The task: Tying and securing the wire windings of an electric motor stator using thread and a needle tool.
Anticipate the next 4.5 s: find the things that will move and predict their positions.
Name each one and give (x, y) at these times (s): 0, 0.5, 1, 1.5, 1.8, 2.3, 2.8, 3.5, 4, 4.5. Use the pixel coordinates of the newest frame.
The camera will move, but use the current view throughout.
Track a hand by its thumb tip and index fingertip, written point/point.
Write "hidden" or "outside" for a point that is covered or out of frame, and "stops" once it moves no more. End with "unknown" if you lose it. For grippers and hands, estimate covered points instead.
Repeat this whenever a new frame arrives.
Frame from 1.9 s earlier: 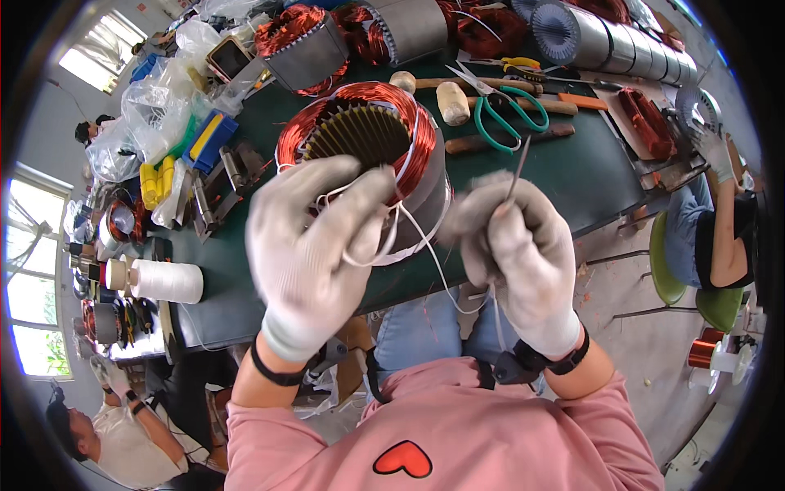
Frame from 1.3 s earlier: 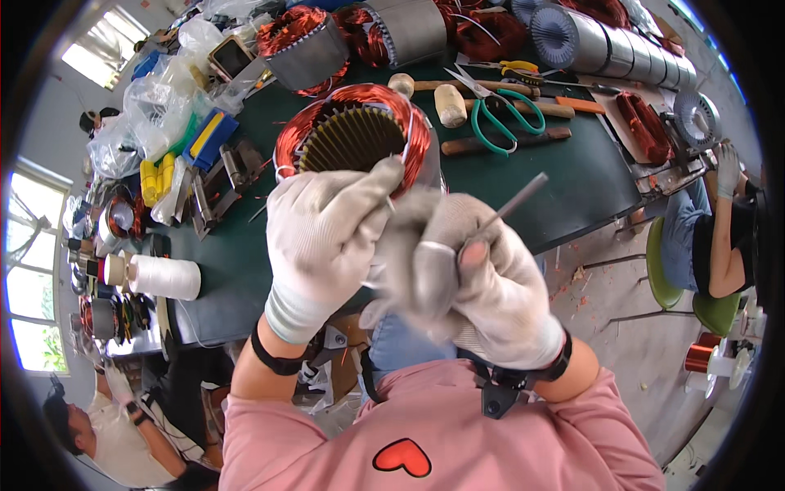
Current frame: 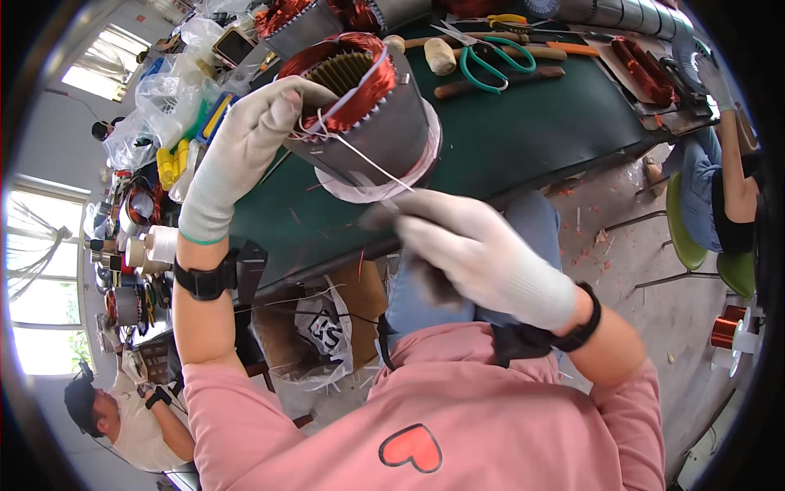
motor stator with copper windings: (358, 110) (348, 109) (361, 118) (351, 105) (329, 83) (363, 112) (359, 115) (350, 109) (377, 114) (380, 109)
white lacing thread: (368, 161) (327, 139) (519, 187) (417, 137) (411, 137) (415, 237) (467, 229) (320, 130) (453, 178) (531, 189)
left hand: (314, 97)/(331, 102) (315, 102)/(336, 94) (339, 129)/(347, 114) (424, 245)/(439, 229) (353, 138)/(336, 104) (352, 109)/(330, 112) (332, 123)/(311, 115) (323, 104)/(338, 95) (337, 128)/(351, 106) (320, 112)/(332, 103)
right hand: (410, 224)/(381, 227) (377, 147)/(387, 130) (686, 304)/(683, 286) (563, 196)/(543, 171) (387, 119)/(369, 174) (513, 220)/(496, 188) (687, 292)/(688, 271) (380, 142)/(379, 129) (527, 243)/(529, 244) (707, 308)/(704, 299)

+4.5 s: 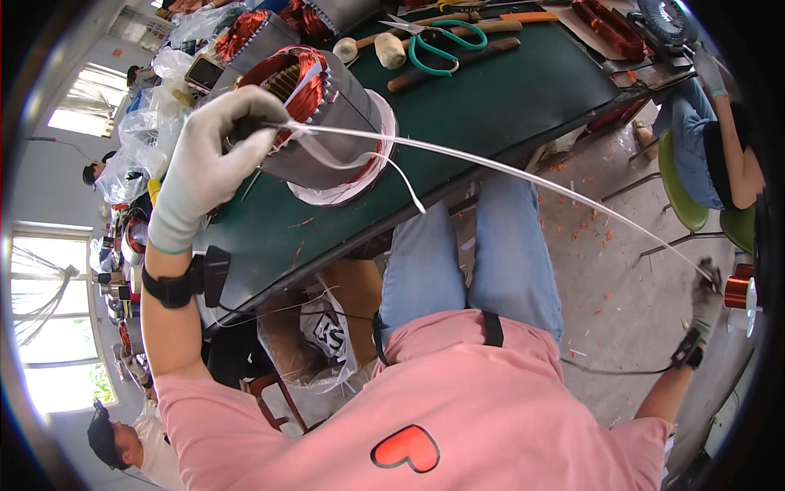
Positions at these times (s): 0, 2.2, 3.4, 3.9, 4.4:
motor stator with copper windings: (319, 118) (302, 120) (267, 111) (302, 129) (302, 126)
white lacing thread: (503, 168) (473, 227) (317, 90) (381, 219) (449, 212)
left hand: (264, 132)/(275, 121) (278, 142)/(294, 121) (296, 151)/(284, 134) (284, 131)/(276, 138) (269, 147)/(263, 121)
right hand: (714, 270)/(710, 260) (718, 346)/(719, 334) (291, 86)/(300, 174) (579, 238)/(567, 212) (684, 274)/(683, 250)

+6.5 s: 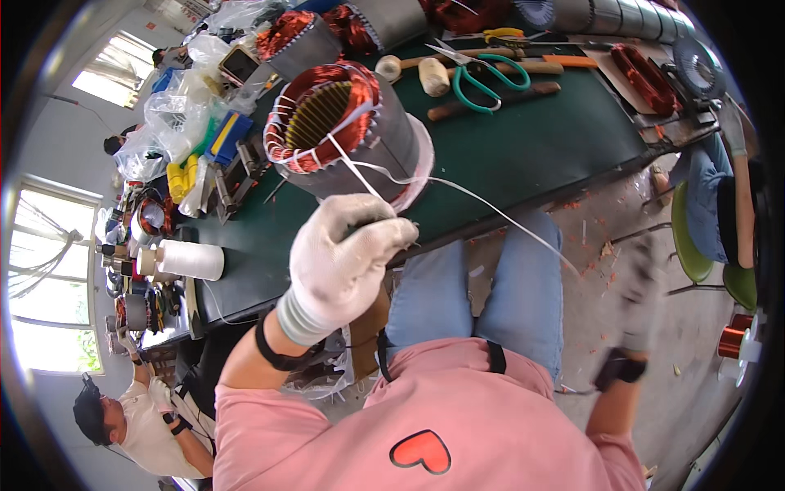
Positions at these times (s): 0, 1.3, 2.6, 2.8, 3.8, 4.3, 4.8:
white lacing thread: (435, 180) (494, 235) (541, 231) (451, 175) (412, 152) (439, 167) (470, 245)
left hand: (401, 246)/(407, 235) (320, 180)/(292, 151) (332, 166)/(346, 151) (389, 253)/(401, 237) (346, 159)/(331, 143) (341, 147)/(326, 141) (327, 159)/(307, 145)
right hand: (657, 270)/(643, 247) (683, 304)/(687, 286) (714, 325)/(718, 310) (634, 212)/(616, 206) (345, 239)/(351, 248) (372, 236)/(365, 218) (704, 301)/(703, 287)

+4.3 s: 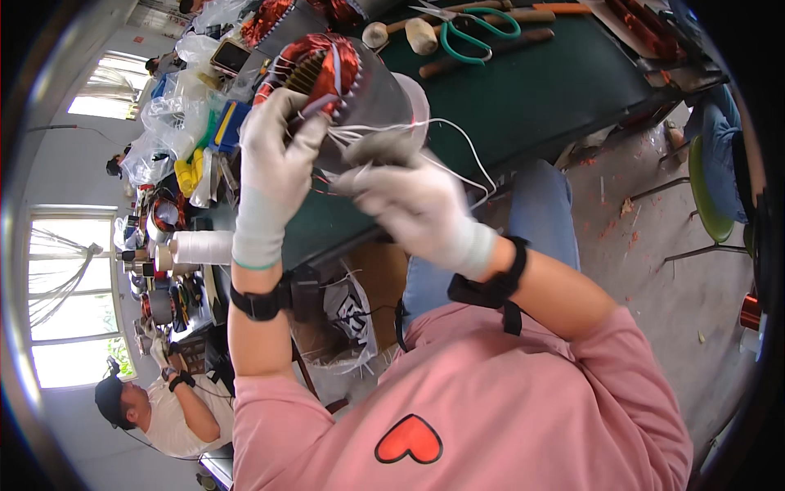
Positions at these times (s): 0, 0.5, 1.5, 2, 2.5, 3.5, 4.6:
motor stator with copper windings: (337, 102) (330, 107) (340, 92) (309, 103) (310, 97) (307, 91) (332, 109)
metal lacing needle: (326, 187) hidden hidden hidden hidden (360, 29) hidden
white lacing thread: (429, 123) (474, 202) (376, 176) (448, 139) (470, 159) (347, 99) (456, 222)
left hand: (324, 115)/(309, 113) (310, 129)/(291, 120) (293, 113)/(320, 98) (369, 197)/(383, 179) (191, 83)/(275, 59) (307, 128)/(304, 110) (296, 127)/(296, 121)
right hand: (367, 202)/(357, 183) (720, 255)/(718, 240) (384, 227)/(366, 168) (667, 180)/(653, 175) (728, 302)/(730, 300) (339, 124)/(317, 155) (707, 274)/(709, 257)

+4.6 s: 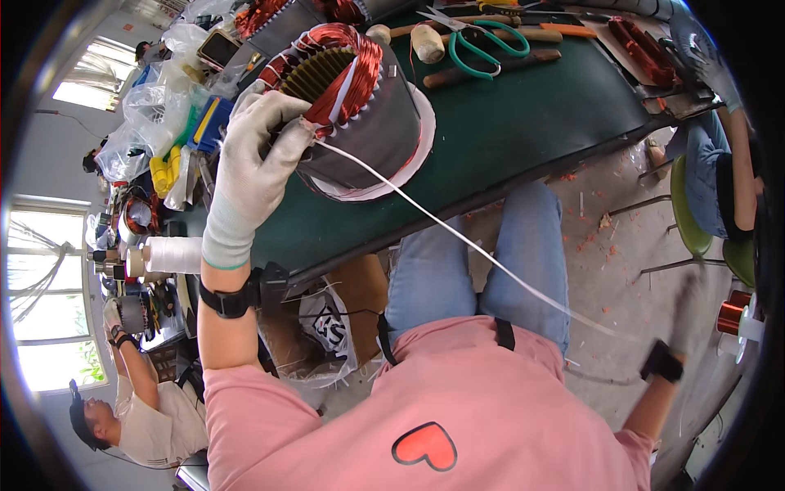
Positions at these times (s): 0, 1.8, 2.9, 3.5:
motor stator with copper windings: (346, 104) (326, 105) (340, 100) (333, 99)
white lacing thread: (460, 236) (443, 116) (470, 196) (394, 160)
left hand: (307, 120)/(305, 113) (445, 274)/(476, 251) (312, 128)/(300, 123) (317, 138)/(325, 110)
right hand: (692, 294)/(695, 277) (683, 223)/(680, 204) (697, 305)/(698, 286) (436, 243)/(403, 229)

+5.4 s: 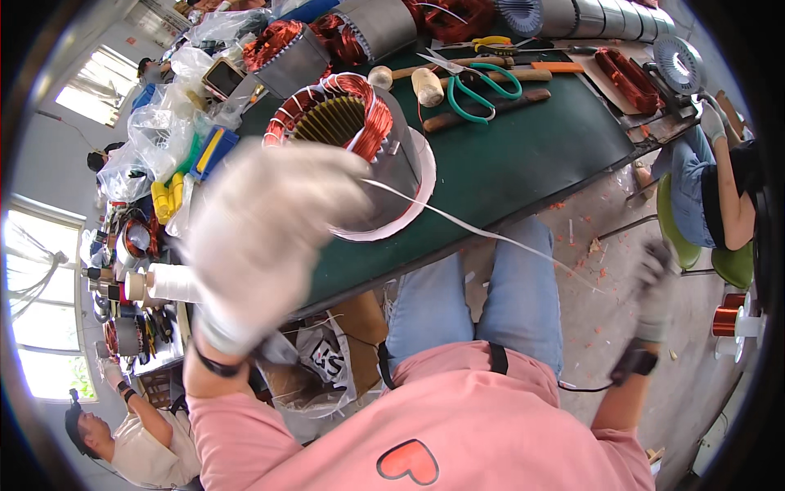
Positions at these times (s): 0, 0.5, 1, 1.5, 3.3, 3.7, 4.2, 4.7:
motor stator with copper windings: (346, 145) (324, 145) (351, 147) (346, 157) (334, 153) (328, 143) (340, 144) (344, 155)
metal lacing needle: hidden (333, 201) hidden hidden hidden hidden (350, 218) hidden
white lacing thread: (478, 231) (348, 244) (366, 188) (471, 265) (426, 188) (361, 199) (415, 206) (467, 232)
left hand: (340, 200)/(351, 188) (340, 198)/(350, 158) (346, 158)/(335, 160) (324, 172)/(311, 169) (406, 275)/(425, 259) (345, 222)/(341, 187) (348, 176)/(333, 164) (323, 187)/(310, 174)
right hand: (661, 261)/(654, 243) (342, 238)/(345, 257) (380, 237)/(380, 230) (679, 288)/(678, 275) (624, 208)/(609, 188) (389, 232)/(385, 247) (375, 250)/(372, 247) (676, 269)/(672, 262)

